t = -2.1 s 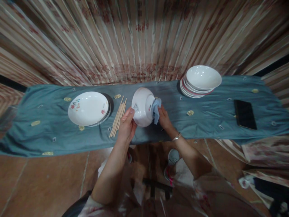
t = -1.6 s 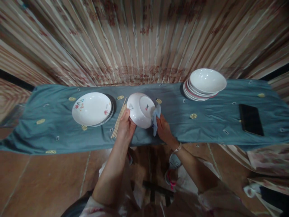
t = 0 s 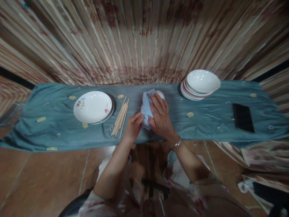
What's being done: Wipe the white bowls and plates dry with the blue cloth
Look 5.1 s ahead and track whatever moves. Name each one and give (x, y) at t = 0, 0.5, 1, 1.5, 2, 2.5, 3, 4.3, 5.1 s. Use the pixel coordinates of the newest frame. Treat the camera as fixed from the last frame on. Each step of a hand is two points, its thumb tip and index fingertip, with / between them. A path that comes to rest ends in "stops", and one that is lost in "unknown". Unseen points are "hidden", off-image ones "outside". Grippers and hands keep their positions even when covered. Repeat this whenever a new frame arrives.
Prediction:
white floral plate: (154, 107) (153, 110) (149, 108) (145, 108) (143, 109) (144, 108) (147, 107) (144, 109) (146, 109)
blue cloth: (147, 107) (164, 102) (160, 110) (156, 113) (154, 117) (150, 116) (149, 111) (152, 117) (148, 115)
left hand: (148, 115)/(149, 113) (148, 114)/(149, 112) (141, 110)/(141, 110) (135, 107)/(136, 106) (133, 107)/(134, 105) (134, 106)/(134, 104) (139, 108)/(140, 107) (134, 107)/(135, 104) (137, 107)/(137, 103)
right hand: (148, 116)/(143, 102) (167, 98)/(161, 92) (162, 106)/(157, 104) (158, 112)/(156, 107) (154, 120)/(155, 109) (148, 126)/(150, 112) (147, 120)/(148, 107) (152, 124)/(152, 111) (148, 121)/(149, 106)

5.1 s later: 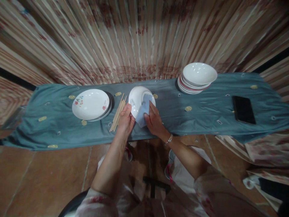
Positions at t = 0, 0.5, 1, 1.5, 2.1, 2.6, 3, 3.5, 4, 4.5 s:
white floral plate: (142, 104) (141, 104) (145, 104) (144, 105) (141, 105) (143, 104) (149, 103) (149, 107) (147, 106) (140, 106)
blue cloth: (144, 110) (145, 111) (145, 105) (152, 100) (151, 110) (144, 111) (144, 102) (152, 95) (157, 98) (152, 102)
left hand: (132, 102)/(133, 99) (132, 102)/(133, 99) (138, 105)/(140, 103) (137, 106)/(140, 103) (133, 103)/(134, 101) (135, 103)/(138, 101) (142, 108)/(144, 105) (144, 110)/(146, 107) (141, 108)/(143, 106) (131, 102)/(131, 99)
right hand: (145, 115)/(146, 101) (145, 118)/(146, 105) (145, 112)/(144, 98) (151, 102)/(152, 92) (151, 113)/(151, 103) (142, 121)/(144, 107) (143, 113)/(140, 98) (155, 96)/(151, 85) (159, 93)/(153, 93) (154, 98)/(150, 98)

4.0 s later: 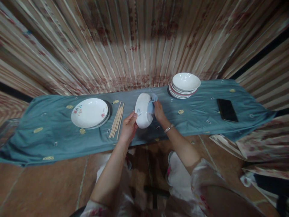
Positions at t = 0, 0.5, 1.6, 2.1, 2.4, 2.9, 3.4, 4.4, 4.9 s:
white floral plate: (144, 111) (138, 111) (137, 111) (141, 109) (145, 108) (146, 113) (146, 110) stops
blue cloth: (152, 104) (149, 108) (141, 118) (137, 113) (139, 107) (145, 104) (156, 103) (152, 115) (150, 118)
left hand: (139, 113)/(140, 111) (129, 108)/(129, 106) (128, 108)/(127, 106) (133, 109)/(134, 107) (137, 111)/(138, 110) (143, 111)/(143, 111) (141, 112)/(141, 111) (137, 109)/(139, 109) (137, 108)/(139, 108)
right hand: (154, 99)/(149, 99) (150, 104)/(147, 104) (139, 125)/(142, 111) (134, 121)/(135, 108) (137, 118)/(134, 106) (145, 107)/(142, 95) (157, 98)/(152, 98) (151, 116)/(151, 108) (149, 120)/(149, 111)

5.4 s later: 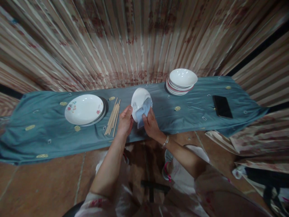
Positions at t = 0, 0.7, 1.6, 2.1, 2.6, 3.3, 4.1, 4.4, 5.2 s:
white floral plate: (141, 105) (140, 105) (145, 105) (155, 108) (163, 113) (179, 111) (180, 108) (184, 110) (184, 110)
blue cloth: (144, 112) (146, 106) (147, 119) (166, 111) (180, 124) (186, 119) (194, 112) (162, 112) (110, 106)
white floral plate: (84, 109) (84, 109) (84, 109) (84, 109) (84, 109) (84, 109) (84, 109) (84, 109) (78, 112)
left hand: (134, 105)/(136, 105) (134, 106)/(136, 106) (139, 106)/(142, 105) (157, 115)/(158, 112) (171, 128)/(175, 123) (174, 125)/(177, 122) (174, 126)/(179, 122) (162, 124)/(165, 121) (93, 115)/(87, 108)
right hand: (143, 116)/(144, 103) (146, 108)/(145, 99) (148, 119)/(146, 115) (166, 104)/(162, 110) (177, 115)/(178, 122) unknown

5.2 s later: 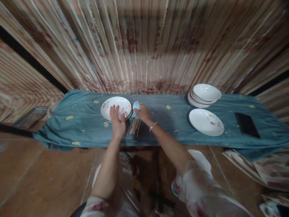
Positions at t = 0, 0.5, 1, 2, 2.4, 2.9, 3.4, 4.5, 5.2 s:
blue cloth: (136, 108) (131, 107) (133, 106) (173, 121) (173, 116) (172, 120) (163, 127) (161, 110) (166, 123)
white floral plate: (116, 108) (116, 109) (116, 108) (160, 115) (164, 119) stops
left hand: (124, 113)/(119, 106) (112, 115)/(105, 108) unknown
right hand: (134, 108)/(134, 110) (131, 109)/(131, 108) (133, 108)/(133, 107) (171, 120)/(172, 122) (172, 118)/(170, 115) (170, 125)/(167, 125) (168, 132)/(160, 131) (162, 116)/(159, 110) (170, 127)/(167, 126)

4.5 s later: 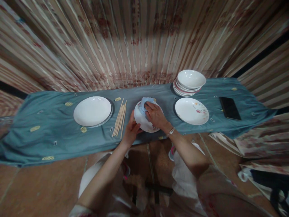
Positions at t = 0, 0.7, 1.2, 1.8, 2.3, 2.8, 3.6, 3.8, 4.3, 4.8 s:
blue cloth: (145, 105) (152, 119) (143, 115) (154, 111) (153, 123) (144, 123) (143, 107) (148, 104) (155, 106) (159, 109)
right hand: (146, 112)/(143, 106) (156, 122)/(153, 122) (147, 120)/(143, 118) (158, 115)/(155, 115) (157, 127)/(156, 127) (147, 127)/(143, 124) (147, 110)/(141, 101) (151, 106)/(147, 99) (158, 108)/(157, 104) (163, 112)/(162, 109)

